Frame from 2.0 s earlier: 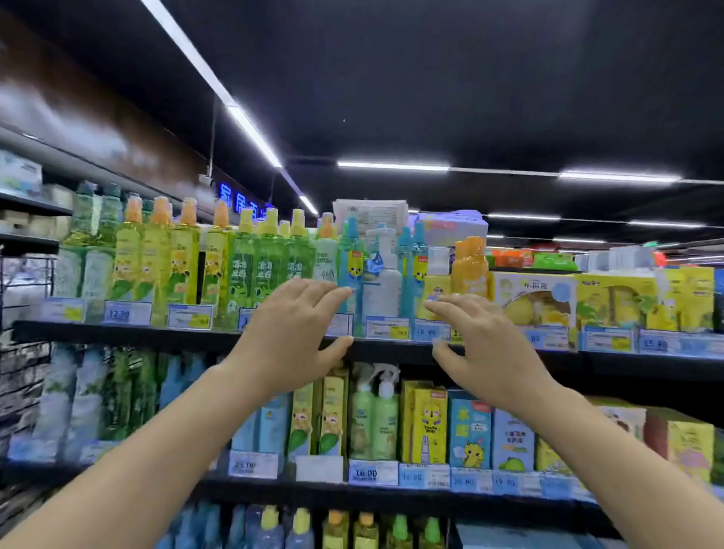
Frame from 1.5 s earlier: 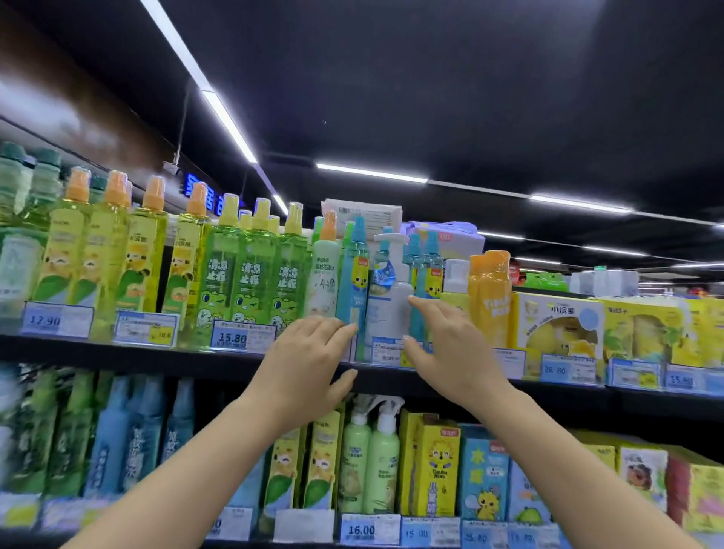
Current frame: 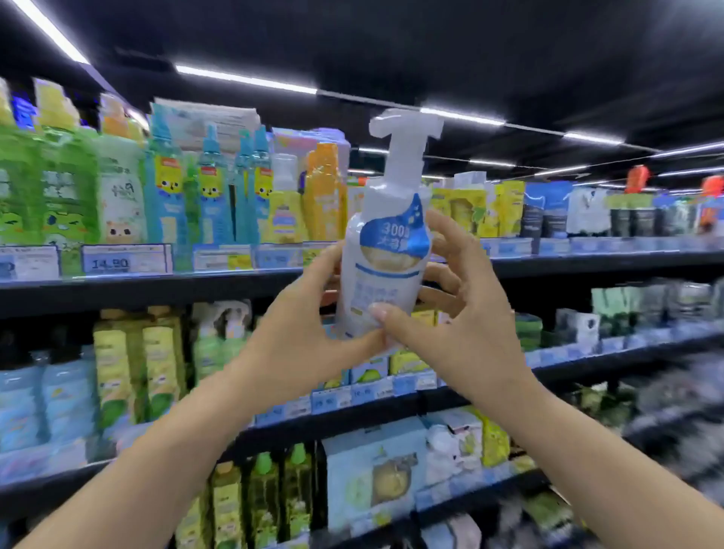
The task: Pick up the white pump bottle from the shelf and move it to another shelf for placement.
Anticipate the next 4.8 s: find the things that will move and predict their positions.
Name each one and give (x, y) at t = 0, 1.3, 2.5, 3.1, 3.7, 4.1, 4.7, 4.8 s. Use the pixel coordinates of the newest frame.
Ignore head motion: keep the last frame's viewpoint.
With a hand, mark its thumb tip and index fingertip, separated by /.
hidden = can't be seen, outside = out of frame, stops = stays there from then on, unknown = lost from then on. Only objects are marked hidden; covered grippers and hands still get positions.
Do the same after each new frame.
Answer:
white pump bottle: (387, 249) outside outside outside outside outside outside outside
left hand: (403, 328)/(382, 249) outside outside outside outside outside outside outside
right hand: (371, 307)/(413, 214) outside outside outside outside outside outside outside

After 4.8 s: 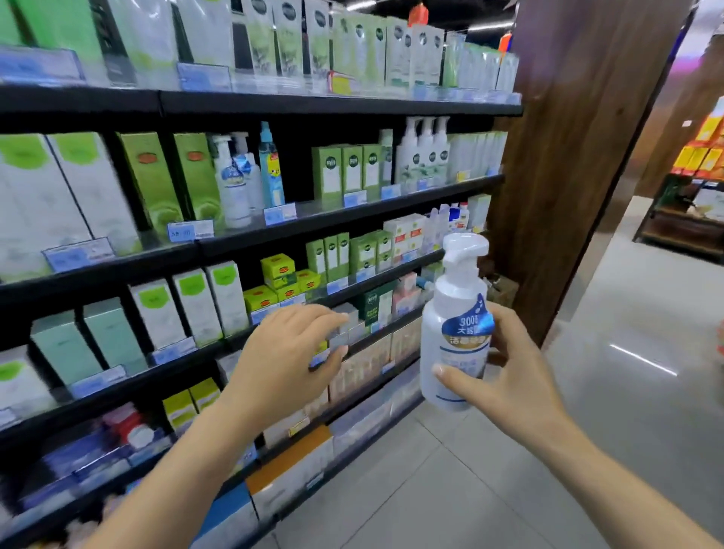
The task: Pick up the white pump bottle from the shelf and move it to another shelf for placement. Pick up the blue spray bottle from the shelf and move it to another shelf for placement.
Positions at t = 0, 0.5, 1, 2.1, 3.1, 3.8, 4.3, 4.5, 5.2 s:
white pump bottle: (457, 328) (382, 242) (348, 200) (352, 173) (286, 156) (264, 178) stops
blue spray bottle: (270, 168) (270, 168) (270, 168) (296, 166) stops
left hand: (341, 347)/(343, 319) (297, 275)/(294, 262) (280, 229)/(273, 220) (303, 186)/(283, 176) (249, 231)/(241, 215) stops
right hand: (429, 373)/(461, 312) (372, 275)/(384, 234) (342, 227)/(350, 194) (347, 199)/(349, 169) (278, 184)/(283, 153) (260, 197)/(263, 173) (304, 159)/(306, 143) (296, 159)/(305, 132) (314, 161)/(318, 138)

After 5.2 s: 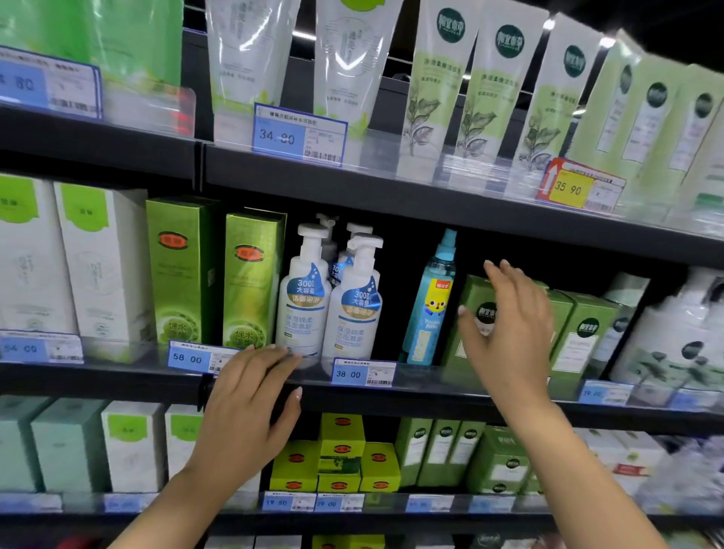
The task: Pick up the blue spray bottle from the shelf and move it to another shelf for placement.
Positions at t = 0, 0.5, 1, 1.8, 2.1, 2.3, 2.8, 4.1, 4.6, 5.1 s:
blue spray bottle: (431, 300) (431, 300) (432, 297) (466, 300) (378, 405) outside outside hidden hidden hidden
left hand: (297, 389)/(296, 356) (299, 391)/(297, 357) (299, 395)/(297, 360) (296, 405)/(293, 357) (242, 507)/(230, 445) outside unknown
right hand: (464, 305)/(488, 267) (467, 312)/(481, 274) (416, 287)/(467, 242) (428, 327)/(492, 272) (349, 467)/(373, 387) outside/(233, 540) unknown

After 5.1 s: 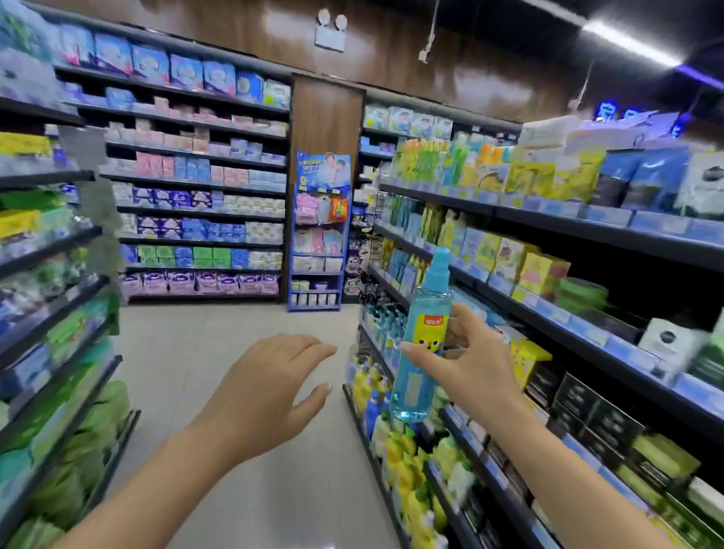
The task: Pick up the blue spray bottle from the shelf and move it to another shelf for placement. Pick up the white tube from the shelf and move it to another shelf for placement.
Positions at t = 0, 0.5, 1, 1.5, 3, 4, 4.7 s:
blue spray bottle: (423, 337) (368, 244) (407, 218) (425, 185) (453, 168) stops
left hand: (328, 386)/(330, 354) (316, 261)/(322, 251) (374, 234)/(380, 227) (402, 204)/(408, 196) (423, 193)/(432, 186) (422, 211)/(432, 203) (434, 251)/(445, 246)
right hand: (401, 344)/(421, 312) (356, 247)/(369, 232) (398, 220)/(407, 209) (420, 186)/(425, 180) (446, 172)/(461, 159) (442, 205)/(451, 199) (459, 257)/(470, 250)

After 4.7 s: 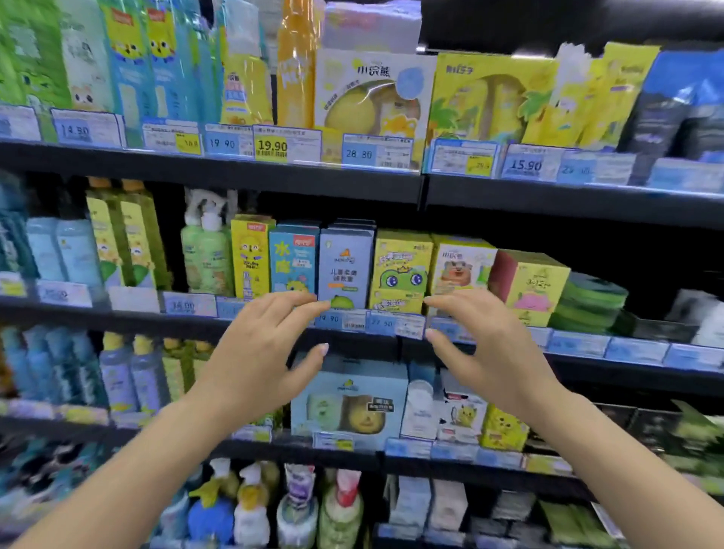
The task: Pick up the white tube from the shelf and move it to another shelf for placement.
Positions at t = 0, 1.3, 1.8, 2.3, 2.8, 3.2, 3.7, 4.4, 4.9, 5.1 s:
white and blue tube: (420, 408) (420, 408) (420, 408) (433, 407) (435, 487) outside hidden hidden hidden hidden
left hand: (325, 345)/(322, 307) (390, 426)/(392, 399) (399, 428)/(396, 404) (434, 411)/(438, 424) (430, 527)/(435, 504) outside outside unknown
right hand: (429, 335)/(425, 302) (431, 418)/(432, 381) (426, 421)/(423, 387) (445, 460)/(440, 419) (445, 512)/(447, 488) outside unknown

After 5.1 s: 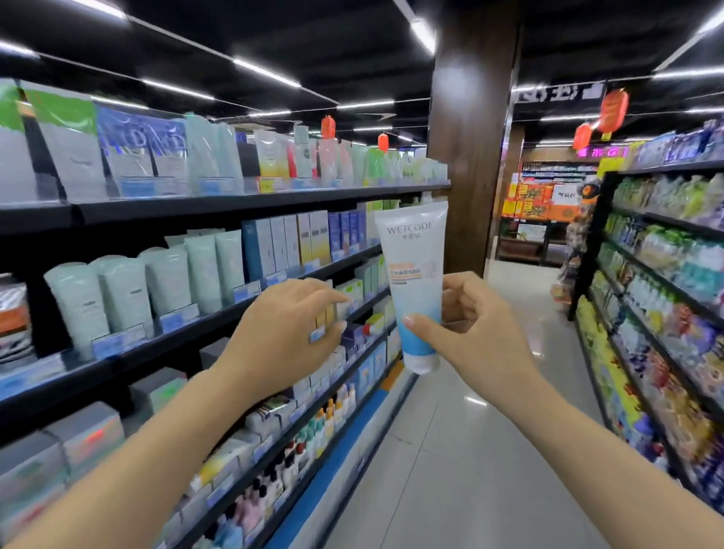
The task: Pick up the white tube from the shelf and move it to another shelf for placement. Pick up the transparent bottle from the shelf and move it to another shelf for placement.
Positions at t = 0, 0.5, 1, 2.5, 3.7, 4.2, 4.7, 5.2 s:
white and blue tube: (415, 285) (386, 223) (339, 188) (238, 154) (244, 153) (244, 153) (244, 153) hidden
transparent bottle with pale green cap: (302, 155) (302, 155) (302, 155) (302, 155) (302, 155) (303, 158) (332, 136) (422, 193)
left hand: (339, 325)/(342, 303) (315, 242)/(310, 230) (269, 202)/(255, 190) (247, 195)/(230, 182) (299, 191)/(285, 175) (287, 191)/(275, 178) (295, 191)/(282, 172) (386, 208)/(380, 195)
right hand: (404, 315)/(423, 287) (379, 240)/(388, 226) (336, 201)/(340, 188) (245, 161)/(244, 150) (324, 170)/(323, 164) (300, 165)/(304, 156) (323, 153)/(334, 135) (415, 206)/(423, 193)

